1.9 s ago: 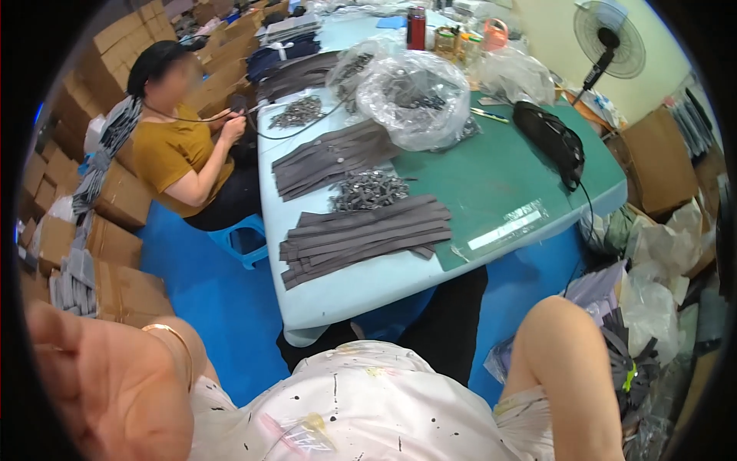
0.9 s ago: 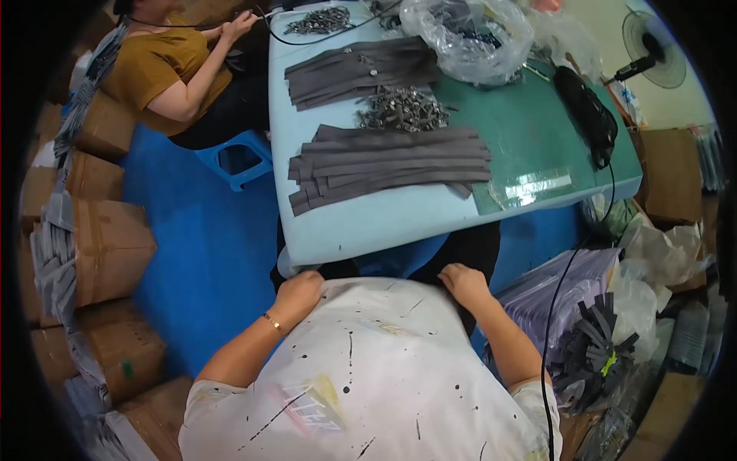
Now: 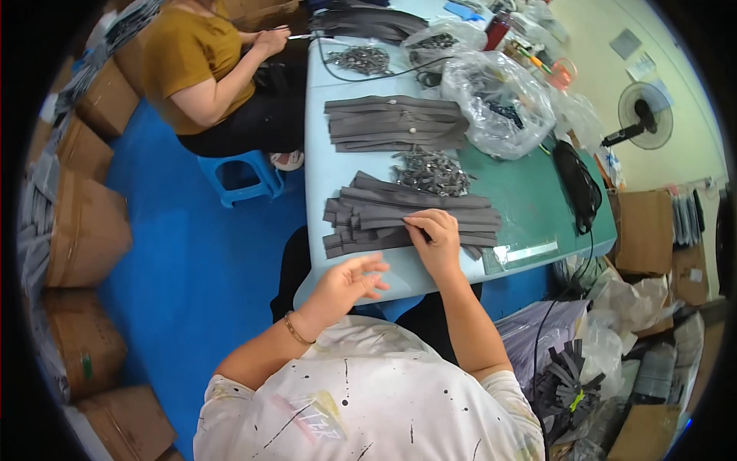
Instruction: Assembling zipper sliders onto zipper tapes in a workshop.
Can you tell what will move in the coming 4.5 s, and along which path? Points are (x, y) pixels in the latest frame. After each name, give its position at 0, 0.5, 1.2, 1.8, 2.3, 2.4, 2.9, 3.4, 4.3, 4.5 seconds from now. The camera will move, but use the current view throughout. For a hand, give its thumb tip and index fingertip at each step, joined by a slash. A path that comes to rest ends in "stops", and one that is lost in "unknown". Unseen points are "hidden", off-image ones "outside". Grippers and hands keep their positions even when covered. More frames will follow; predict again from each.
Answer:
grey zipper tape: (405, 221) (419, 226) (438, 238) (426, 240) (427, 255) (423, 258) (416, 252) (426, 251) (403, 253) (403, 254)
left hand: (377, 279)/(381, 258) (399, 219)/(397, 225) (432, 243)/(441, 232) (415, 243)/(434, 225) (371, 230)/(370, 210) (360, 235)/(357, 216) (357, 242)/(343, 230) (453, 257)/(462, 231) (456, 236)/(461, 230) (453, 234)/(457, 232)
right hand: (411, 227)/(410, 222) (419, 239)/(423, 226) (444, 244)/(447, 239) (428, 243)/(436, 241) (478, 255)/(495, 252) (474, 266)/(491, 262) (477, 277)/(487, 279) (464, 254)/(467, 243) (466, 238)/(475, 238) (465, 241)/(474, 240)

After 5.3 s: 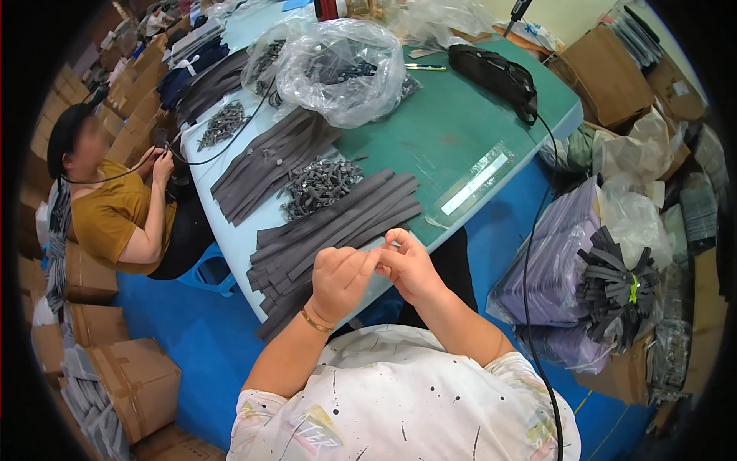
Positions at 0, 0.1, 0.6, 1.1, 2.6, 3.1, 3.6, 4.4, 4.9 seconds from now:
grey zipper tape: (313, 296) (313, 296) (301, 270) (304, 268) (325, 280) (325, 277) (329, 278) (328, 264) (327, 261)
metal zipper slider with grey pull tab: hidden hidden hidden (345, 193) (361, 220) (352, 223) (360, 214) (331, 201) (335, 192)
left hand: (369, 264)/(378, 253) (374, 267)/(382, 258) (330, 223)/(335, 218) (335, 217)/(339, 211) (353, 230)/(357, 220) (348, 225)/(352, 217) (351, 229)/(353, 220) (325, 212)/(324, 204) (313, 197)/(308, 179)
right hand: (377, 249)/(386, 240) (375, 248)/(384, 240) (368, 206)/(364, 195) (349, 195)/(352, 188) (370, 219)/(364, 209) (361, 231)/(359, 218) (362, 221)/(359, 208) (344, 215)/(351, 186) (343, 197)/(346, 190)

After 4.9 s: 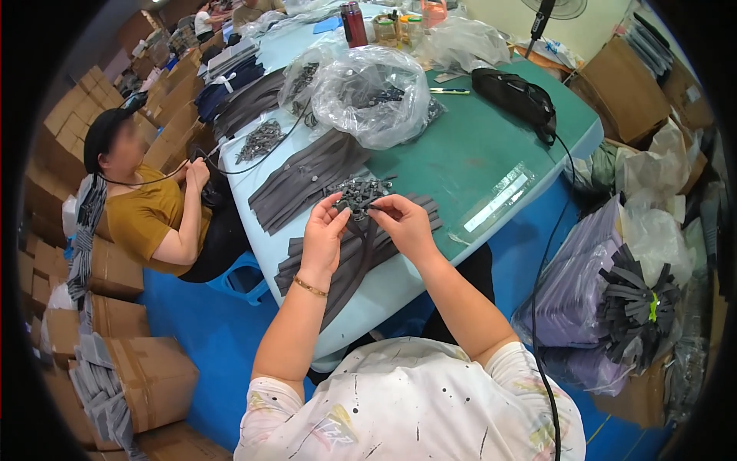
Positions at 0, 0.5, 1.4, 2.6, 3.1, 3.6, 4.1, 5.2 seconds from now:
grey zipper tape: (356, 271) (353, 276) (365, 267) (362, 269) (363, 269) stops
metal zipper slider with grey pull tab: (366, 207) (360, 213) (360, 203) (352, 214) (357, 214) (355, 220) (370, 209) (370, 218)
left hand: (346, 211)/(342, 195) (322, 224)/(322, 217) (351, 225)/(348, 216) (350, 223)/(348, 215) (347, 222)/(343, 216) (355, 229)/(345, 217) (385, 244)/(368, 226) (373, 230)/(375, 221)
right hand: (374, 212)/(377, 206) (364, 217)/(368, 213) (366, 195)/(365, 197) (360, 214)/(359, 212) (368, 204)/(364, 203) (361, 220)/(357, 216) (376, 207)/(367, 203) (382, 219)/(374, 212)

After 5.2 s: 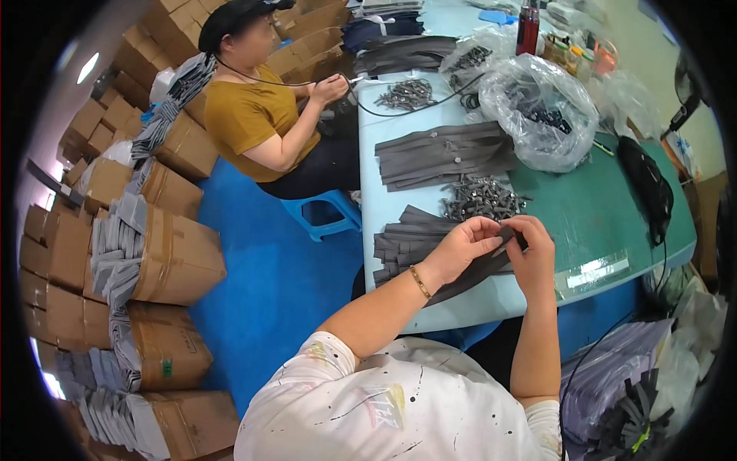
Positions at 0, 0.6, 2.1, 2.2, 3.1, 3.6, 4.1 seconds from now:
metal zipper slider with grey pull tab: (502, 226) (500, 223) (505, 236) (505, 236) (486, 219) (487, 225) (493, 225)
left hand: (496, 238)/(501, 230) (492, 224)/(499, 221) (492, 242)/(495, 240) (493, 243)/(495, 240) (477, 217)/(482, 208) (479, 219)/(487, 212) (480, 226)/(489, 218)
right hand: (512, 232)/(509, 223) (505, 234)/(505, 227) (510, 234)/(508, 225) (510, 234)/(509, 223) (498, 230)/(513, 214) (492, 235)/(494, 231) (504, 225)/(497, 225)

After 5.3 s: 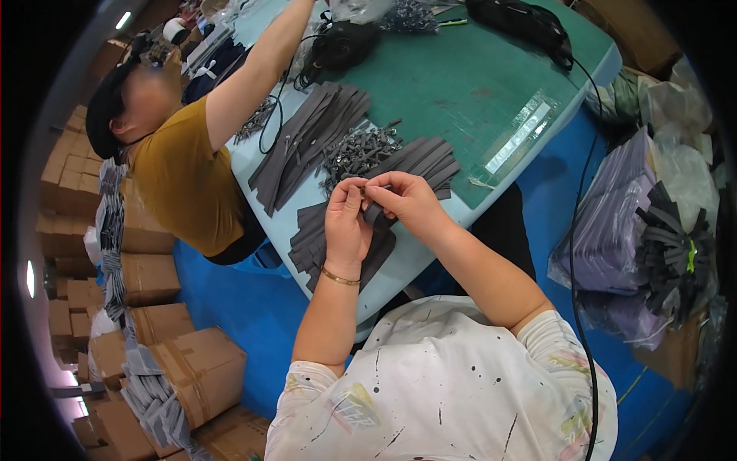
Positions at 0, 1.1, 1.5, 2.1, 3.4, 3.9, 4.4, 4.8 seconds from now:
grey zipper tape: (382, 247) (385, 251) (392, 244) (389, 242) (395, 243) (395, 246) (399, 244) (402, 235)
metal zipper slider with grey pull tab: (364, 190) (368, 193) (379, 187) (378, 187) (381, 185) (390, 194) (391, 188) (402, 179)
left hand: (351, 188)/(362, 183) (354, 181)/(363, 182) (362, 187)/(371, 186) (368, 182)/(370, 177) (368, 188)/(374, 179) (383, 194)/(385, 183) (388, 191)/(395, 173) (401, 201)/(388, 166)
right hand: (371, 189)/(368, 191) (382, 188)/(382, 188) (384, 178)/(385, 180) (384, 195)/(386, 176) (392, 190)/(393, 186) (391, 201)/(388, 187) (397, 190)/(394, 184) (407, 179)/(404, 174)

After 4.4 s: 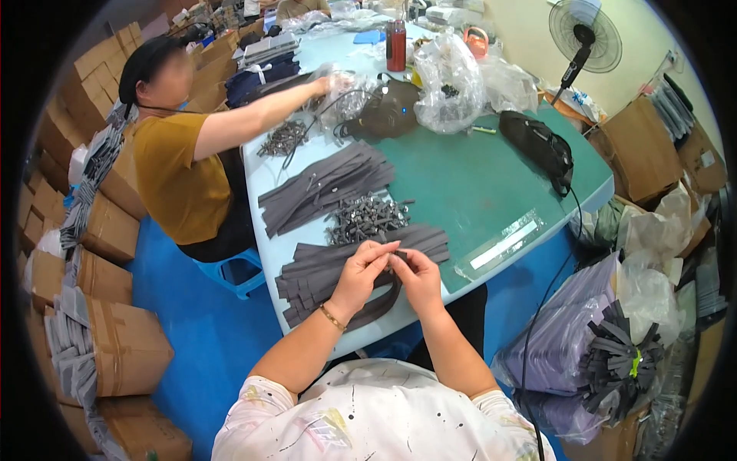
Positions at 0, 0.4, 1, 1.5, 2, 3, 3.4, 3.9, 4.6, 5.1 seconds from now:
metal zipper slider with grey pull tab: (389, 255) (400, 251) (398, 256) (398, 263) (393, 253) (387, 258) (393, 263) (395, 261) (403, 261) (408, 260)
left hand: (387, 257)/(398, 244) (396, 269)/(394, 236) (387, 263)/(389, 257) (389, 270)/(392, 263) (388, 258)/(390, 244) (383, 259)/(389, 251) (389, 265)/(395, 260) (389, 267)/(388, 253) (396, 265)/(398, 259) (405, 270)/(408, 269)
right hand: (393, 259)/(391, 252) (405, 252)/(403, 247) (405, 261)/(407, 254) (408, 267)/(407, 258) (400, 261)/(398, 249) (395, 266)/(396, 267) (399, 269)/(400, 266) (401, 272)/(396, 254) (408, 267)/(404, 253) (411, 265)/(409, 250)

